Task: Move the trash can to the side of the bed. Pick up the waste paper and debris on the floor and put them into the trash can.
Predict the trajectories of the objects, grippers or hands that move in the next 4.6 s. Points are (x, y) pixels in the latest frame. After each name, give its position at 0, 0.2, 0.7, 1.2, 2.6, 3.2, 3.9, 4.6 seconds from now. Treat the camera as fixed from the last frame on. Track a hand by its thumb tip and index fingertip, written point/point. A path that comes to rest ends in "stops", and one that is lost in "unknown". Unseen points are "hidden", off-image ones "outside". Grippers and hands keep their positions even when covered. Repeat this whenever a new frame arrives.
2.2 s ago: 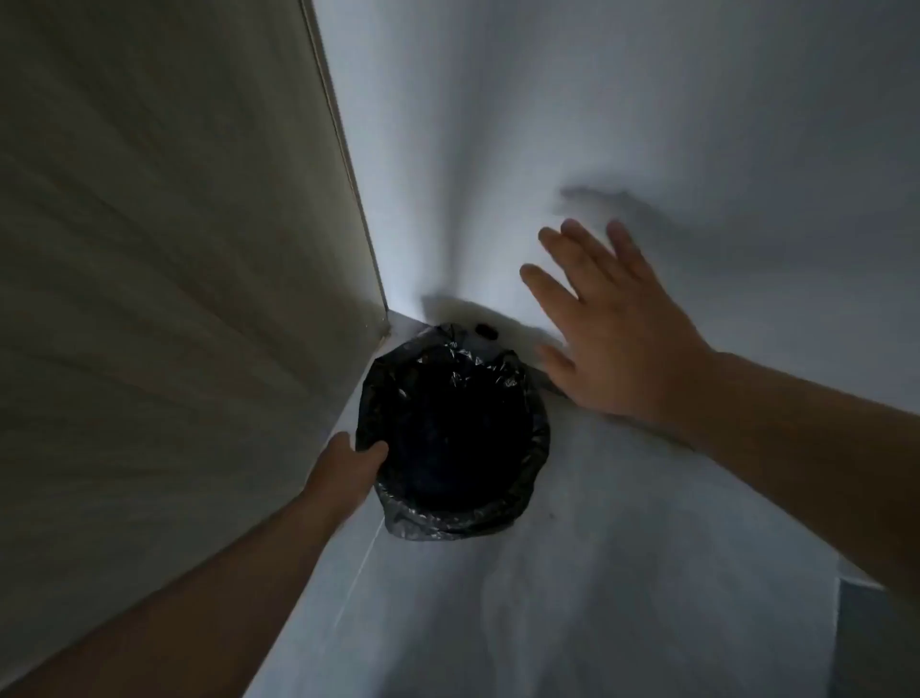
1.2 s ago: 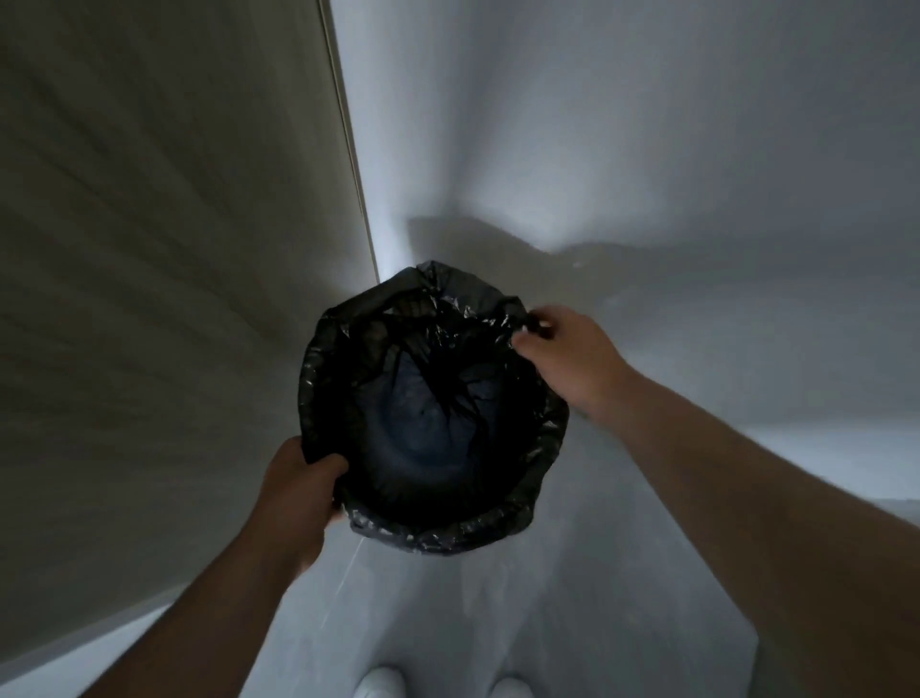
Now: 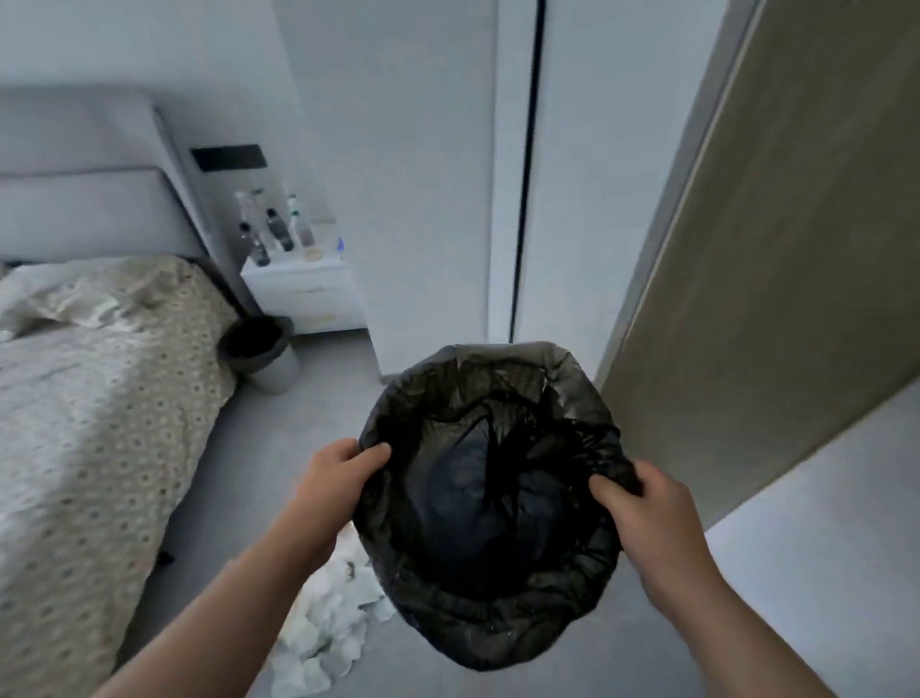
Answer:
trash can with black liner: (493, 501) (311, 484) (62, 477) (46, 411) (222, 496) (153, 586) (162, 654) (168, 638)
left hand: (392, 448)/(392, 467) (193, 469)/(204, 483) outside outside (168, 492)/(170, 496) (91, 600)/(98, 607) (95, 674)/(103, 677) (62, 650)/(42, 617)
right hand: (592, 478)/(589, 487) (400, 439)/(407, 449) (141, 406)/(139, 412) (107, 342)/(119, 352) (248, 484)/(261, 485) (186, 557)/(198, 564) (189, 610)/(190, 616) (147, 601)/(171, 553)

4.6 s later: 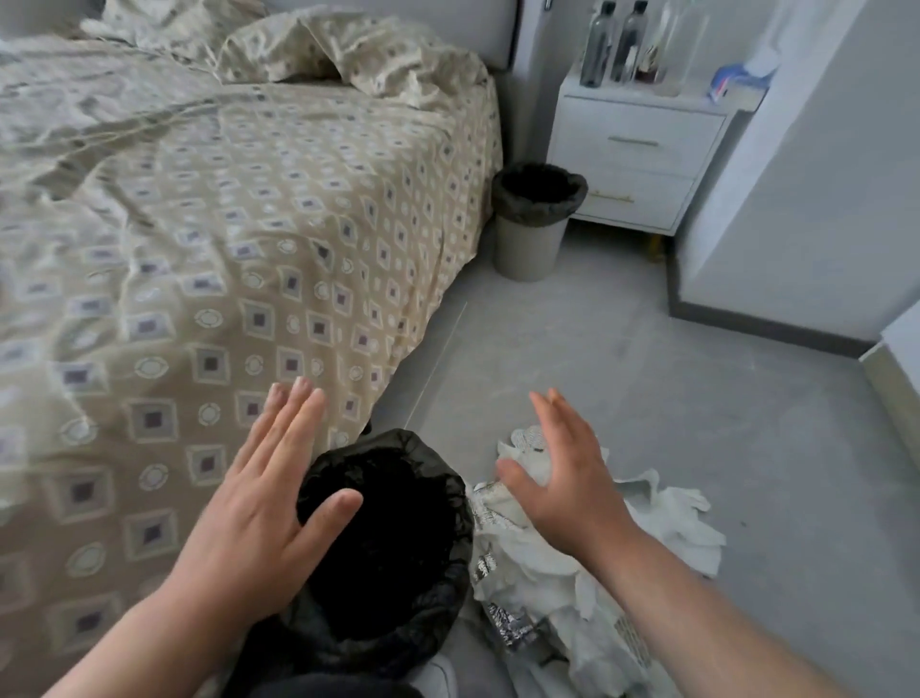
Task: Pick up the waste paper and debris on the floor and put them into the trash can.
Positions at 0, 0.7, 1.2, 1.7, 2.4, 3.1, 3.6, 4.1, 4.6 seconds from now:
crumpled tissue with wrapper strip: hidden hidden (597, 522) (587, 521) (602, 502) (426, 493) (396, 537) stops
bunch of torn white tissue: hidden hidden (656, 542) (636, 542) (728, 514) (658, 446) (620, 441) (463, 427) (390, 497)
left hand: (358, 484)/(326, 382) (652, 556)/(651, 502) (594, 554)/(594, 535) (576, 528)/(579, 536) (603, 489)/(600, 498) (432, 474)/(434, 475) (410, 526)/(403, 515) (334, 567)/(302, 510) (314, 556)/(298, 537)
right hand: (502, 460)/(531, 385) (751, 569)/(742, 520) (684, 563)/(687, 527) (636, 575)/(641, 537) (743, 532)/(742, 533) (669, 456)/(669, 451) (633, 452)/(637, 434) (480, 435)/(479, 426) (409, 501)/(409, 510)

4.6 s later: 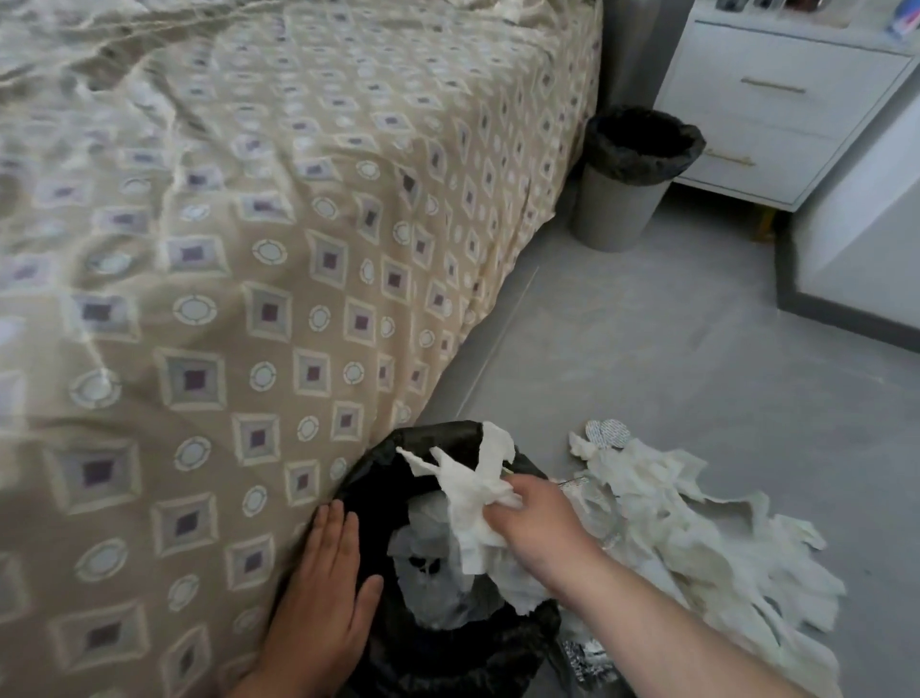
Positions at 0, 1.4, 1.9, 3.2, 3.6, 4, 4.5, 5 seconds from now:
white tissue sheet: outside outside (676, 688) (580, 482) (483, 543) hidden hidden hidden
tissue wad with round printed seal: hidden (759, 670) (739, 670) (772, 525) (640, 522) (455, 519) (445, 552) (445, 552)
left hand: (375, 560)/(352, 527) (688, 675)/(695, 597) (662, 612)/(671, 629) (548, 486)/(556, 478) (458, 538)/(467, 530) (388, 544)/(385, 484) (396, 535)/(373, 499) (389, 525)/(368, 478)
right hand: (495, 511)/(494, 520) (815, 674)/(797, 649) (738, 648)/(739, 642) (809, 496)/(823, 477) (668, 477)/(672, 454) (468, 499)/(473, 480) (524, 500)/(531, 458) (591, 532)/(590, 476)

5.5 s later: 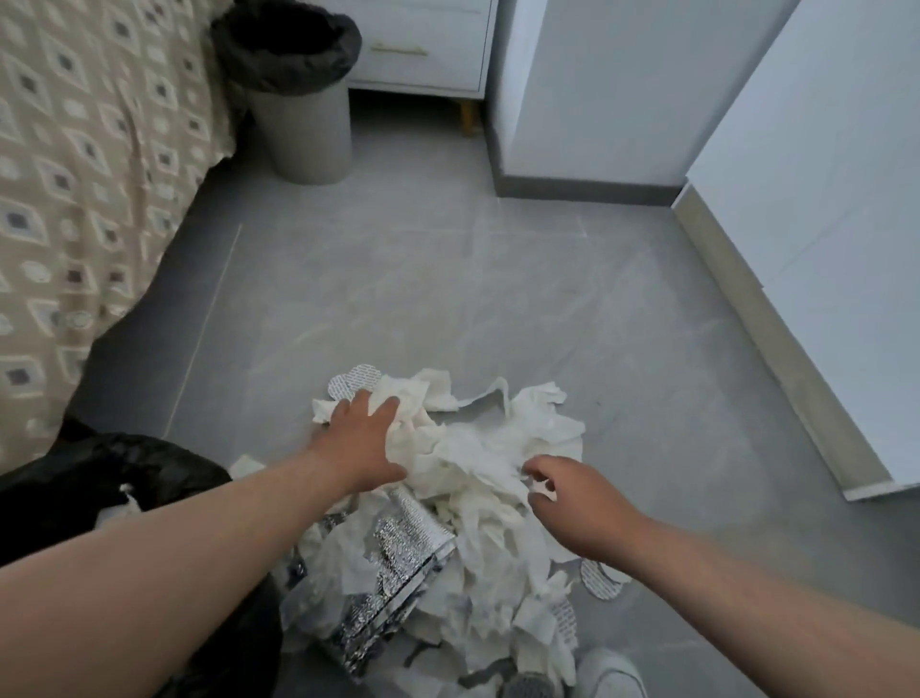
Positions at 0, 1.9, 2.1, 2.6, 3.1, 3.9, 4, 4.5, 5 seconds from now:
ragged white tissue bunch: (395, 425) outside outside hidden hidden hidden hidden hidden hidden
large crumpled tissue wad: (482, 461) (447, 427) (448, 423) hidden hidden (145, 550) (131, 574) (146, 580) (95, 552)
left hand: (408, 473)/(400, 394) outside outside unknown
right hand: (529, 493)/(521, 467) (397, 447)/(422, 458) (398, 446)/(429, 450) unknown

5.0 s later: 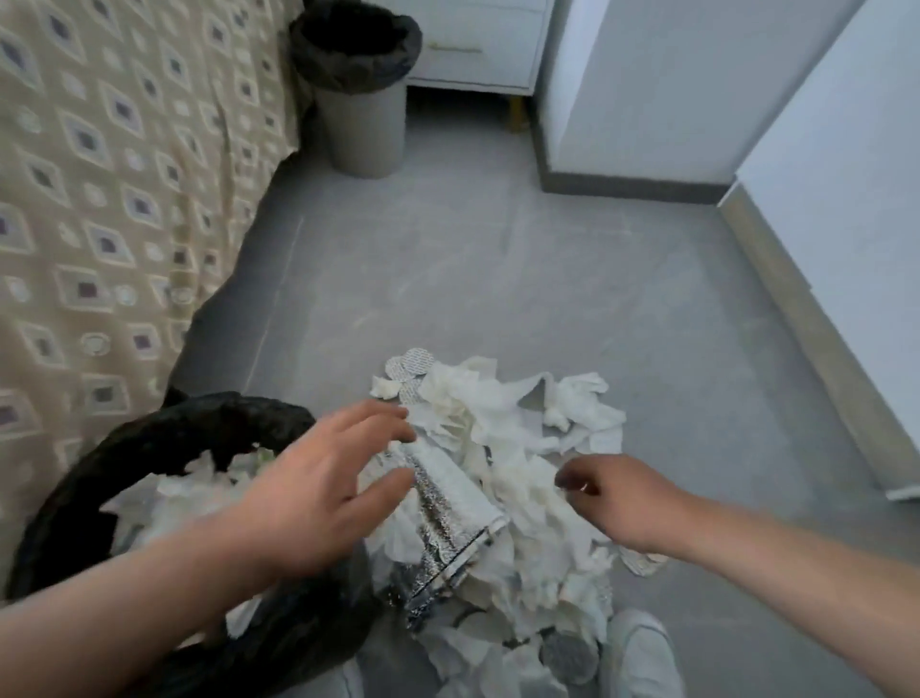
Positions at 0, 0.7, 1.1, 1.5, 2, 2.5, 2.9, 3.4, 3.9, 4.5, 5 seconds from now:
small bunch of tissue scraps: (391, 530) (391, 530) (386, 483) (410, 534) (438, 532) (226, 532) (209, 534) (120, 590) hidden hidden hidden
folded white tissue scraps: hidden (603, 495) (603, 495) (589, 532) (622, 501) (466, 418) (324, 435) (186, 517) (191, 527) hidden hidden
left hand: (414, 472)/(421, 434) (426, 518)/(409, 487) (419, 521)/(401, 472) (412, 508)/(410, 516) (430, 497)/(439, 506) (230, 477)/(226, 472) (169, 542)/(171, 538) (100, 576)/(81, 505) (123, 527)/(133, 452) (541, 478)/(541, 446) (490, 448)/(494, 385)
right hand: (573, 490)/(559, 484) (602, 525)/(602, 496) (558, 535)/(591, 480) (573, 524)/(570, 511) (610, 493)/(637, 500) (466, 415)/(497, 429) (310, 406)/(305, 400) (185, 487)/(197, 486) (330, 502)/(317, 465) (635, 520)/(631, 519) (514, 504)/(535, 452)

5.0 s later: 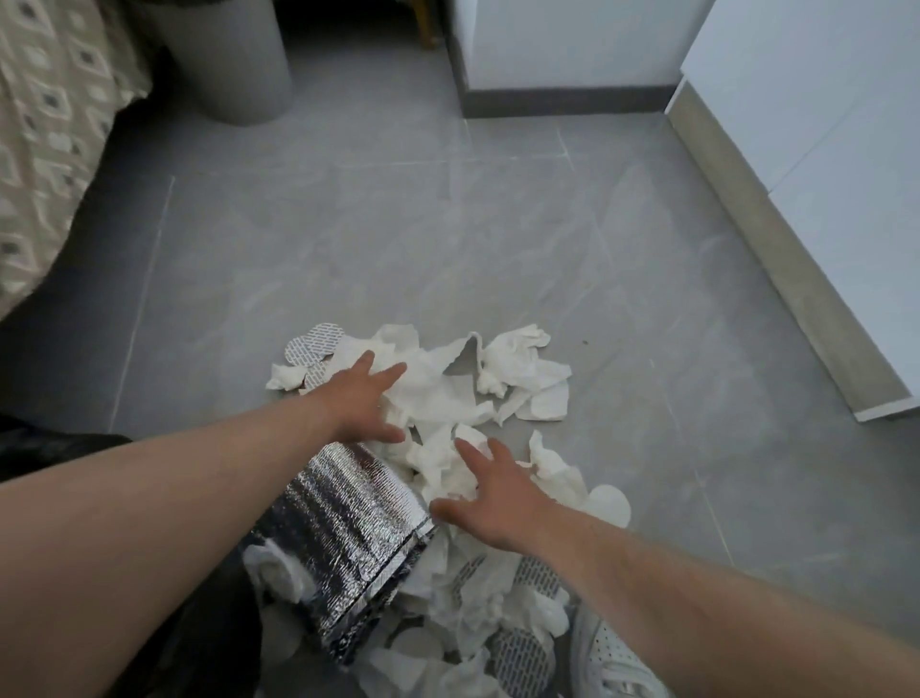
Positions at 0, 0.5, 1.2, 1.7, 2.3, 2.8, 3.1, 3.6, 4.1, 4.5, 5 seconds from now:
tissue piece with round foil seal: (402, 377) (399, 379) (395, 343) outside outside outside outside hidden hidden hidden hidden
tissue clump with clear plastic: (446, 463) (450, 470) (485, 429) (228, 589) outside hidden hidden outside outside outside hidden
left hand: (403, 435)/(405, 358) (395, 425)/(390, 362) (354, 352)/(370, 337) outside outside outside outside outside outside (144, 576)/(204, 524) (353, 482)/(403, 447)
right hand: (428, 503)/(458, 432) (497, 485)/(478, 483) (541, 443)/(524, 437) (428, 391)/(411, 370) (170, 431)/(143, 409) outside outside (55, 627)/(56, 619) (7, 672)/(10, 648) (487, 473)/(480, 470) (531, 508)/(526, 482)

